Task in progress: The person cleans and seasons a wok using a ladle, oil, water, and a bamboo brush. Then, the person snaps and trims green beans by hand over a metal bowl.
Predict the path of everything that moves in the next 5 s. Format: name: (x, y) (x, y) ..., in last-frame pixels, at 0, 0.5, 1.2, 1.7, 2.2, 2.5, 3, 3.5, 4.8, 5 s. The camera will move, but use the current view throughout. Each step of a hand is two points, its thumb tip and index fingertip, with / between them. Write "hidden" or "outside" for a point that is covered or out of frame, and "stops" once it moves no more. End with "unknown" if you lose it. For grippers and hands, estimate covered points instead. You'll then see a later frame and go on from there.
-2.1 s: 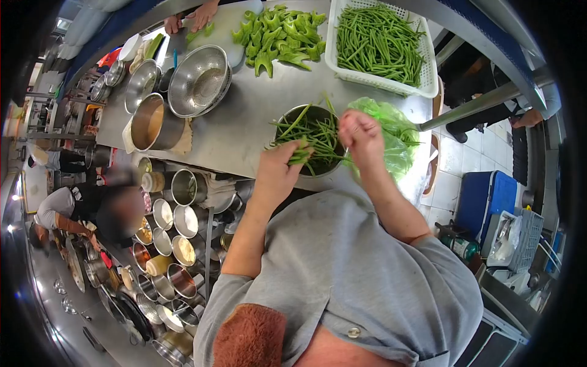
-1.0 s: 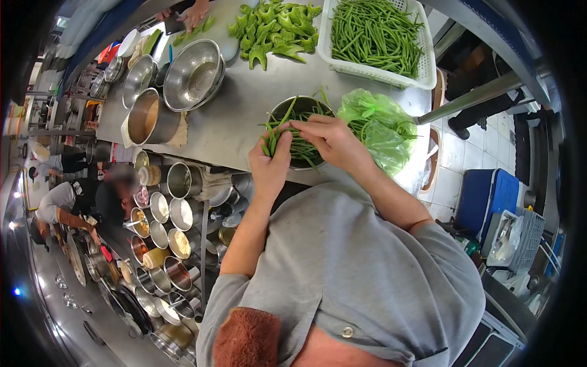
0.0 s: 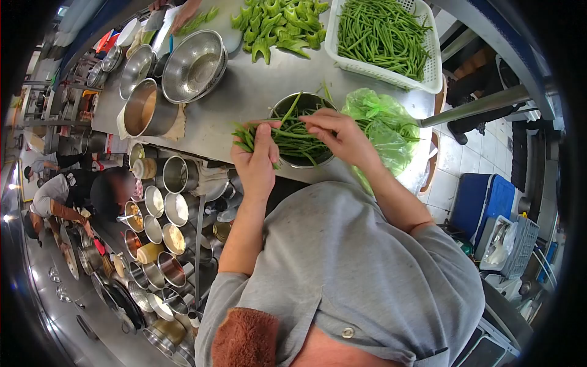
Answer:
bunch of green beans: (254, 139) (257, 140) (249, 137) (292, 152) (270, 143) (275, 141) (284, 135) (274, 142) (294, 155) (294, 156)
left hand: (260, 125)/(266, 126) (264, 125)/(267, 124) (256, 125)/(262, 122) (302, 152)/(297, 145) (290, 139)/(290, 142) (291, 137)/(292, 144) (299, 131)/(303, 135) (288, 133)/(292, 137) (300, 163)/(292, 154) (305, 158)/(295, 155)
right hand: (314, 124)/(305, 120) (320, 144)/(311, 144) (324, 126)/(319, 127) (317, 149)/(313, 144) (322, 122)/(322, 116) (319, 135)/(315, 127) (314, 137)/(313, 132) (315, 141)/(311, 137) (312, 158)/(313, 155) (317, 144)/(312, 141)

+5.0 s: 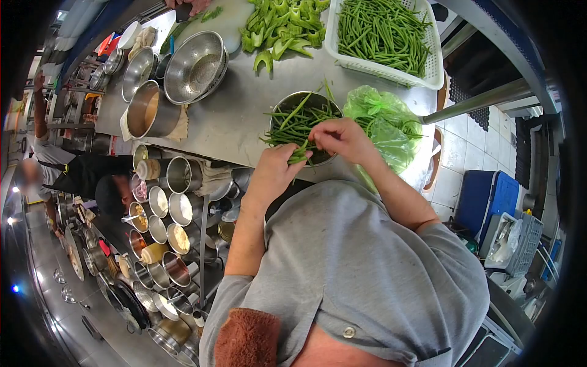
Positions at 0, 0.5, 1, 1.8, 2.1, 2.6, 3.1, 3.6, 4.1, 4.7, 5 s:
bunch of green beans: (296, 154) (272, 142) (296, 144) (264, 136) (263, 133) (262, 132) (253, 135) (298, 136) (300, 141) (266, 135) (267, 134)
left hand: (306, 157)/(297, 153) (290, 138)/(284, 141) (298, 146)/(299, 130) (286, 126)/(286, 127) (273, 119)/(279, 119) (270, 119)/(276, 118) (258, 123)/(267, 128) (310, 137)/(307, 127) (308, 147)/(305, 131) (270, 118)/(277, 116) (270, 119)/(277, 120)
right hand: (318, 142)/(314, 139) (324, 130)/(321, 124) (321, 132)/(319, 127) (322, 108)/(319, 104) (309, 137)/(307, 132) (311, 128)/(308, 129) (324, 137)/(325, 136) (323, 134)/(322, 129) (333, 135)/(329, 131) (311, 139)/(306, 131) (313, 136)/(311, 136)

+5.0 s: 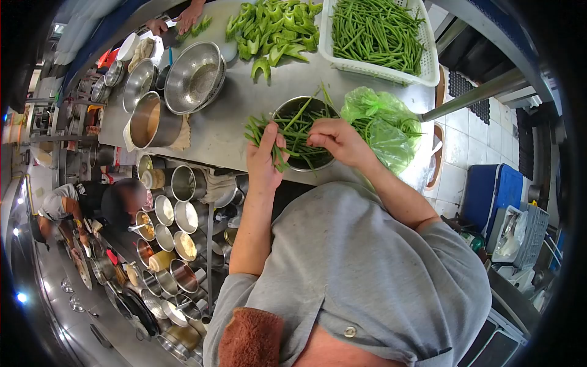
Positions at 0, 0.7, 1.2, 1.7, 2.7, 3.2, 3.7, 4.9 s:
bunch of green beans: (266, 140) (256, 146) (300, 135) (296, 138) (269, 138) (261, 128) hidden hidden
left hand: (268, 126)/(275, 127) (246, 130)/(255, 129) (307, 138)/(300, 127) (301, 142)/(294, 131) (273, 125)/(278, 123) (257, 111)/(263, 113) (349, 19)/(344, 28) (294, 135)/(295, 130)
right hand: (311, 140)/(309, 140) (298, 153)/(291, 145) (323, 128)/(321, 123) (319, 133)/(316, 128) (312, 142)/(314, 142) (324, 125)/(314, 114) (323, 144)/(312, 138) (328, 133)/(326, 130)

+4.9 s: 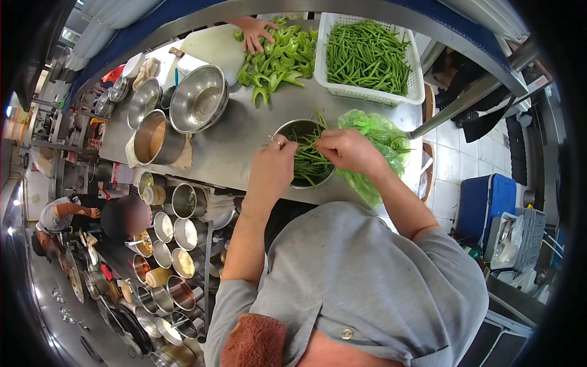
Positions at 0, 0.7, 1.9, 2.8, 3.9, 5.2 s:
bunch of green beans: hidden (301, 145) (274, 153) (251, 163) (301, 145) (264, 153)
left hand: (293, 153)/(294, 148) (300, 154)/(297, 150) (260, 147)/(266, 148) (261, 157)/(264, 155) (301, 152)/(298, 145) (274, 144)/(279, 145)
right hand: (323, 151)/(322, 148) (314, 141)/(310, 142) (309, 142)/(304, 145) (293, 157)/(287, 150) (323, 137)/(321, 134) (315, 141)/(316, 152)

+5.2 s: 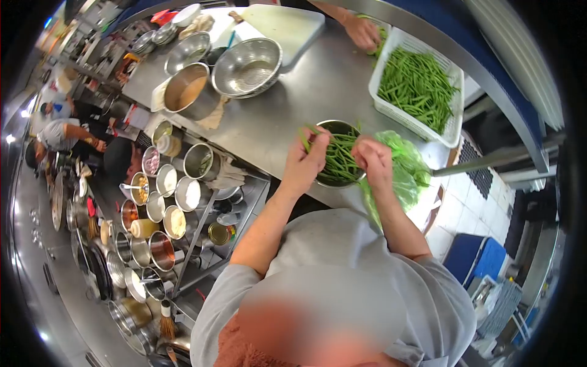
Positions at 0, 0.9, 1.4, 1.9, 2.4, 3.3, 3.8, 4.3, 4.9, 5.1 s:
bunch of green beans: (308, 140) (327, 148) (323, 157) (316, 146) (308, 141) (279, 146) (315, 149) (299, 145) (321, 160) (323, 161)
left hand: (321, 135)/(325, 137) (340, 146)/(339, 140) (328, 158)/(328, 151) (333, 149)/(333, 151) (322, 142)/(324, 141) (286, 129)/(297, 141) (332, 149)/(332, 154) (314, 136)/(318, 140) (331, 162)/(328, 156) (333, 165)/(330, 158)
right hand: (359, 146)/(355, 157) (347, 145)/(348, 140) (357, 158)/(357, 155) (355, 142)/(352, 130) (345, 159)/(343, 158) (330, 163)/(329, 157) (341, 160)/(340, 154) (341, 158)/(340, 157) (342, 163)/(338, 156) (343, 163)/(341, 159)

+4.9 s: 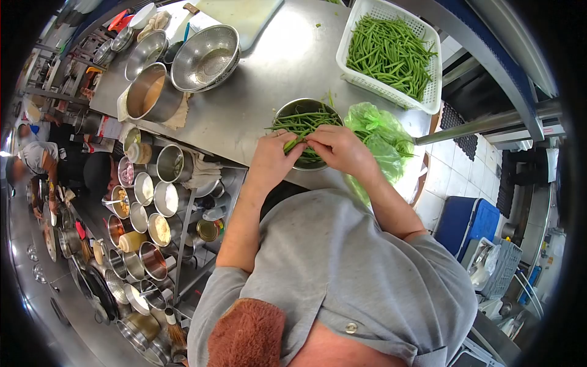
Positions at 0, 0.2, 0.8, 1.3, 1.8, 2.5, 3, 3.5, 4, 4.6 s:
bunch of green beans: (292, 144) (294, 145) (288, 139) (294, 140) (280, 132) (267, 131) (251, 131) (306, 136) (296, 131) (269, 130)
left hand: (302, 145)/(299, 139) (305, 148)/(301, 141) (301, 137)/(298, 137) (301, 140)/(299, 133) (297, 126)/(296, 128) (276, 118)/(280, 119) (249, 113)/(256, 116) (313, 138)/(310, 129) (307, 132)/(304, 128) (279, 121)/(282, 120)
right hand: (314, 144)/(309, 138) (316, 144)/(312, 140) (328, 145)/(328, 141) (337, 135)/(336, 131) (333, 117)/(330, 109) (317, 141)/(314, 138) (295, 162)/(291, 155) (329, 133)/(328, 129) (331, 119)/(327, 109) (314, 140)/(310, 140)

